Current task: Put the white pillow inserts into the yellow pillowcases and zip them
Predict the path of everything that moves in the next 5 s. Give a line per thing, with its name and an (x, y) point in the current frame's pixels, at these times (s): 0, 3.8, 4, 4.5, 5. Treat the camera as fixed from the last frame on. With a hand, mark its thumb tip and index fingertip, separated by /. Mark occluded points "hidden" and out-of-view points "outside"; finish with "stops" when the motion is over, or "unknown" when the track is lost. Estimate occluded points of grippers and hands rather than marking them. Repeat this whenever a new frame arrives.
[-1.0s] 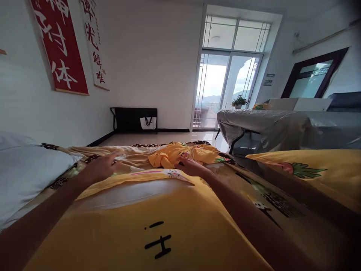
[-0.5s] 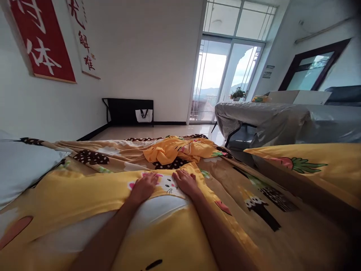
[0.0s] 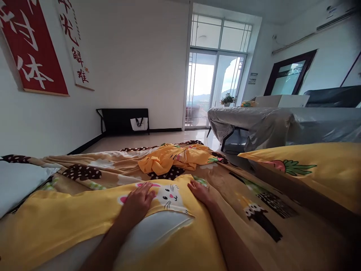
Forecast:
white pillow insert: (141, 237) hidden (101, 251) (103, 249) (108, 247)

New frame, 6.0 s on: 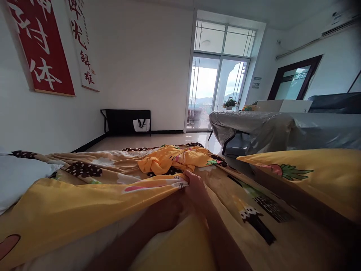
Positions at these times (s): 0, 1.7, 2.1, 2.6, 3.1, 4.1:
left hand: (179, 212)/(192, 189) (181, 213)/(192, 199) (182, 212)/(188, 208) (180, 211)/(188, 209) (183, 207)/(195, 200) (180, 207)/(190, 201)

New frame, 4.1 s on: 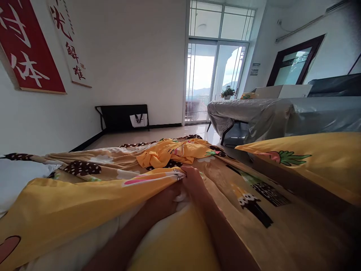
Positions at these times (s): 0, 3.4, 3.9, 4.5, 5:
yellow rabbit-print pillowcase: (107, 207) (102, 210) (103, 212) (114, 206) (104, 222)
white pillow insert: (99, 237) hidden hidden (109, 235) outside
right hand: (186, 179)/(180, 178) (183, 181)/(179, 181) (180, 184)/(183, 188) (181, 190)/(186, 187) (197, 153)/(192, 150)

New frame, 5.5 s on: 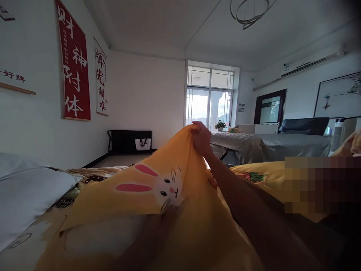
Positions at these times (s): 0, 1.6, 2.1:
yellow rabbit-print pillowcase: (141, 199) (116, 186) (116, 187)
white pillow insert: (107, 237) (102, 233) (116, 230)
left hand: (177, 206)/(182, 205) (111, 167)/(102, 167) (79, 169)/(78, 173)
right hand: (190, 135)/(185, 127) (200, 133)/(202, 125) (205, 137)/(205, 131)

